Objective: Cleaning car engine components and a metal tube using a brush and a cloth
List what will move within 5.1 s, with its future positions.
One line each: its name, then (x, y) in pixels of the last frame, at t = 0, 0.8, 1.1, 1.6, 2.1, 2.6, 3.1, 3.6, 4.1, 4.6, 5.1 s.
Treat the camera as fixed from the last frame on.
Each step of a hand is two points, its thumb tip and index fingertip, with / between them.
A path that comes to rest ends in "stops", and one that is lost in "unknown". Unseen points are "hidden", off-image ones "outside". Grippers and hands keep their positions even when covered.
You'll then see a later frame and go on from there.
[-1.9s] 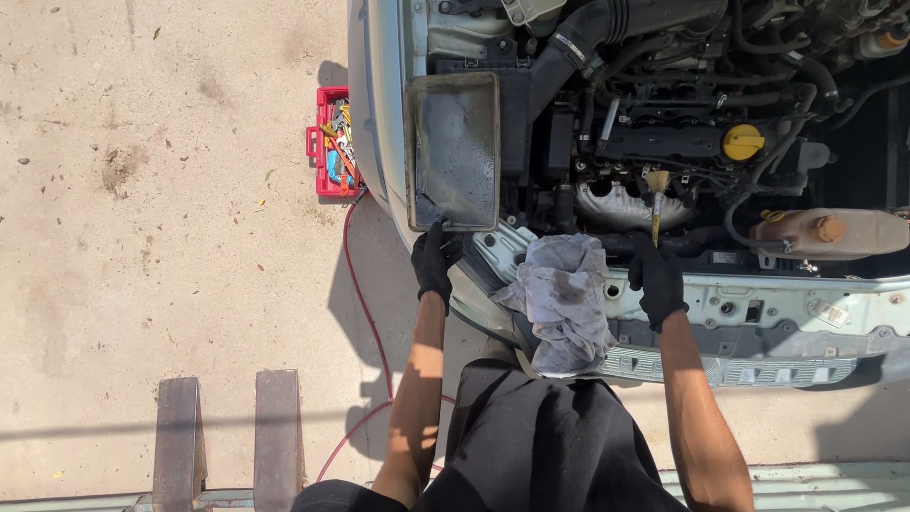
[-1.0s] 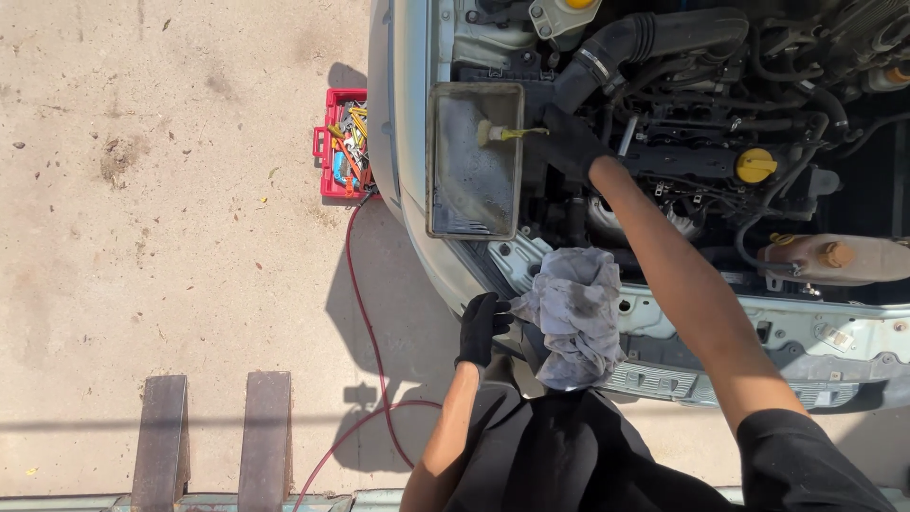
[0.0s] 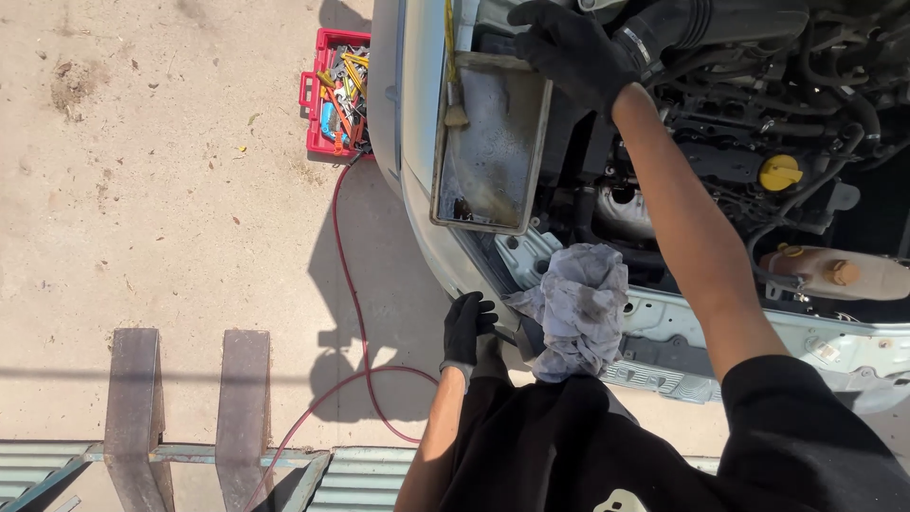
stained grey-white cloth: (580, 310) (585, 304) (582, 311) (583, 308) (596, 300) (600, 286) (588, 280) stops
silver metal tube with spring: (657, 126) (657, 126) (657, 126) (686, 160) (732, 229) (724, 217) (728, 227) (726, 231) (748, 229) (747, 221) (718, 222)
left hand: (477, 301)/(483, 300) (609, 318)/(598, 320) (634, 323)/(595, 307) (611, 286)/(607, 290) (663, 240)/(658, 235) (692, 237)/(693, 235) (679, 218)/(681, 230) (695, 228)/(693, 241) (718, 220)/(711, 225) (720, 225)/(717, 230) (715, 242)/(702, 250)
right hand: (527, 54)/(517, 30) (742, 216)/(740, 213) (653, 146)/(647, 154) (676, 187)/(674, 190) (738, 261)/(737, 258) (742, 243)/(727, 240) (735, 253)/(730, 252) (726, 260)/(732, 256) (756, 241)/(746, 256) (756, 245)/(739, 255) (715, 270)/(724, 270)

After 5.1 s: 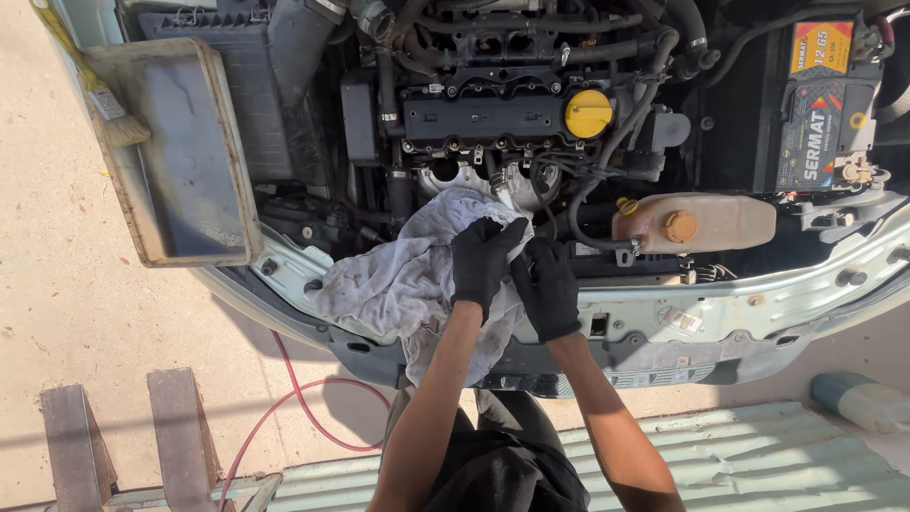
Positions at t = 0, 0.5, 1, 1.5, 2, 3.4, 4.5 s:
silver metal tube with spring: (508, 202) (509, 210) (495, 229) (500, 255) (518, 238) (570, 239) (514, 227)
left hand: (520, 224)/(507, 237) (522, 226)/(510, 243) (498, 228)/(486, 246) (479, 226)/(468, 242) (476, 215)/(477, 239) (549, 253)/(540, 270) (486, 206)/(497, 230)
right hand: (516, 262)/(528, 260) (538, 231)/(526, 243) (498, 261)/(511, 260) (518, 279)/(516, 270) (536, 268)/(530, 260) (563, 262)/(546, 260) (522, 259)/(530, 248)

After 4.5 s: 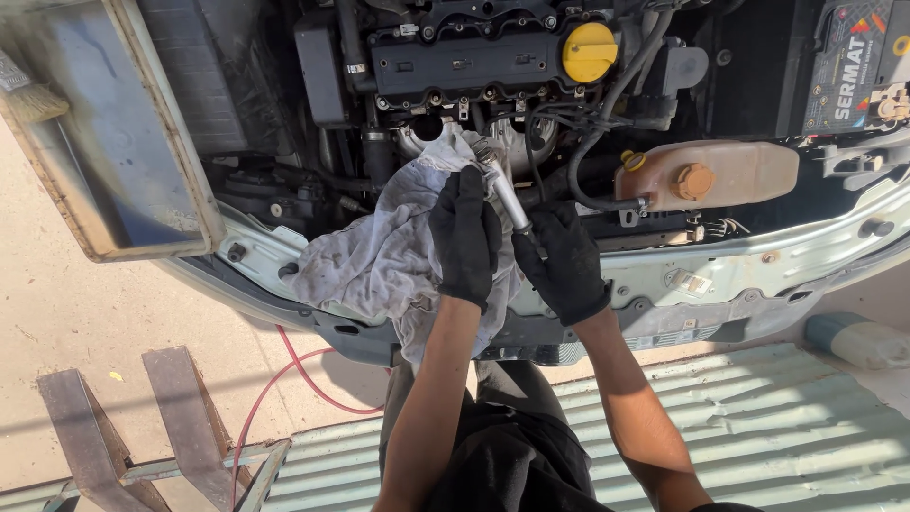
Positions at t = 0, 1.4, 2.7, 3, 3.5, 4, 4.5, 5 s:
stained grey-white cloth: (405, 249) (410, 252) (412, 246) (421, 249) (425, 253) (432, 254) (428, 266) (419, 251)
silver metal tube with spring: (508, 196) (521, 187) (522, 180) (521, 179) (546, 172) (541, 178) (529, 197) (493, 212)
left hand: (475, 175)/(489, 202) (488, 160)/(487, 185) (506, 136)/(493, 136) (490, 139)/(474, 157) (431, 160)/(431, 132) (415, 179)/(432, 188) (418, 188)/(413, 178) (402, 203)/(400, 181)
right hand: (518, 231)/(526, 218) (535, 228)/(527, 217) (542, 208)/(543, 200) (544, 213)/(535, 204) (563, 212)/(561, 205) (560, 219)/(552, 209) (551, 229)/(547, 213) (518, 245)/(514, 221)

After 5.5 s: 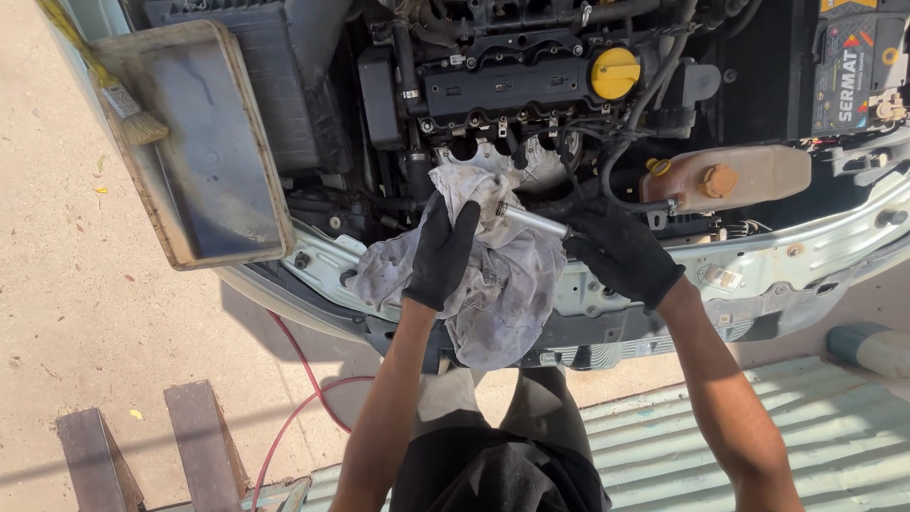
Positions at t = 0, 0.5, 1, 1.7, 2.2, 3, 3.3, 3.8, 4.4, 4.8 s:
stained grey-white cloth: (476, 266) (478, 257) (473, 262) (483, 244) (471, 254) (458, 249) (451, 253) (464, 246) (463, 252) (452, 248)
silver metal tube with spring: (536, 220) (551, 206) (535, 205) (558, 163) (569, 175) (552, 165) (530, 181) (650, 127) (648, 118) (583, 107)
left hand: (481, 200)/(460, 175) (503, 196)/(476, 179) (495, 174)/(459, 171) (475, 167)/(454, 153) (527, 169)/(521, 145) (548, 228)/(534, 214) (519, 216)/(498, 211) (581, 202)/(578, 177) (576, 213)/(572, 192) (553, 204)/(548, 187)
right hand: (564, 232)/(560, 205) (584, 231)/(580, 206) (581, 218)/(568, 183) (595, 177)/(579, 186) (605, 175)/(590, 184) (562, 223)/(562, 198) (551, 231)/(551, 213) (657, 175)/(644, 174) (660, 172)/(624, 177) (605, 179)/(589, 167)

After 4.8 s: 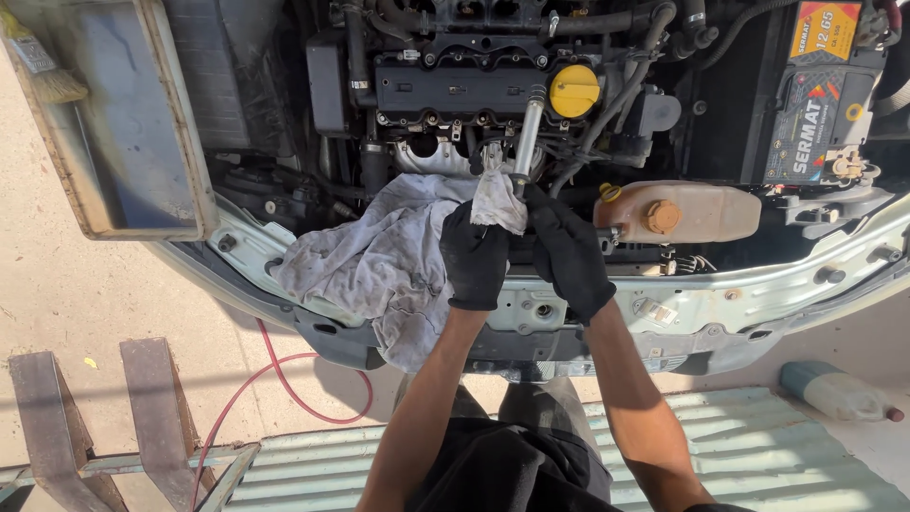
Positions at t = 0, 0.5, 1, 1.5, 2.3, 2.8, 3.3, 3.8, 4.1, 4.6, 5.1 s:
stained grey-white cloth: (387, 259) (406, 258) (392, 266) (385, 264) (397, 264) (392, 262) stops
silver metal tube with spring: (528, 138) (483, 136) (501, 133) (480, 146) (459, 194) (448, 223) (464, 219) (509, 229) (521, 217) (520, 212) (490, 210)
left hand: (496, 228)/(491, 211) (445, 219)/(438, 202) (461, 180)/(444, 171) (465, 189)/(451, 173) (454, 226)/(450, 207) (443, 235)/(441, 229) (462, 237)/(459, 245) (495, 228)/(493, 243) (479, 230)/(483, 244) (508, 227)/(508, 230) (484, 226)/(485, 240)
right hand: (540, 214)/(528, 199) (504, 195)/(503, 173) (485, 192)/(483, 172) (493, 223)/(479, 197) (491, 222)/(481, 223) (493, 240)/(480, 230) (488, 263)/(483, 255) (490, 276)/(503, 247) (520, 264)/(523, 234) (520, 256)/(515, 239) (488, 245)/(499, 231)

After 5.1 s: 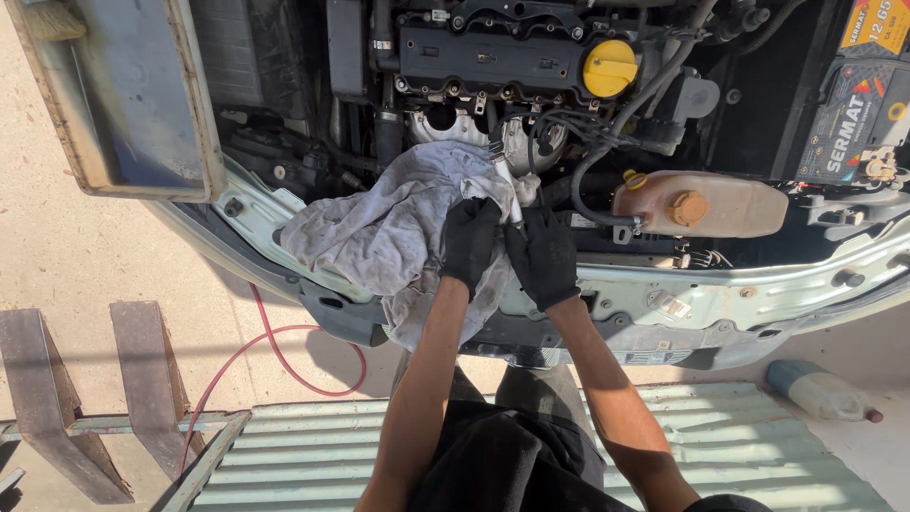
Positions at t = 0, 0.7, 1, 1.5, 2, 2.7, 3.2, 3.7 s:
stained grey-white cloth: (398, 235) (401, 237) (404, 251) (399, 272) (411, 270) (373, 260) stops
silver metal tube with spring: (508, 186) (515, 190) (534, 174) (433, 150) (434, 165) (514, 222) (519, 248) (485, 203)
left hand: (496, 203)/(497, 218) (504, 213)/(506, 222) (463, 286)/(455, 303) (459, 331)/(450, 340) (449, 376)/(444, 350) (517, 232)/(518, 199) (512, 248)/(528, 218) (482, 185)/(476, 152)
right hand: (504, 224)/(516, 209) (522, 227)/(520, 219) (530, 221)/(534, 207) (428, 180)/(446, 165) (432, 208)/(451, 186) (502, 218)/(511, 197) (520, 197)/(517, 185) (495, 243)/(500, 211)

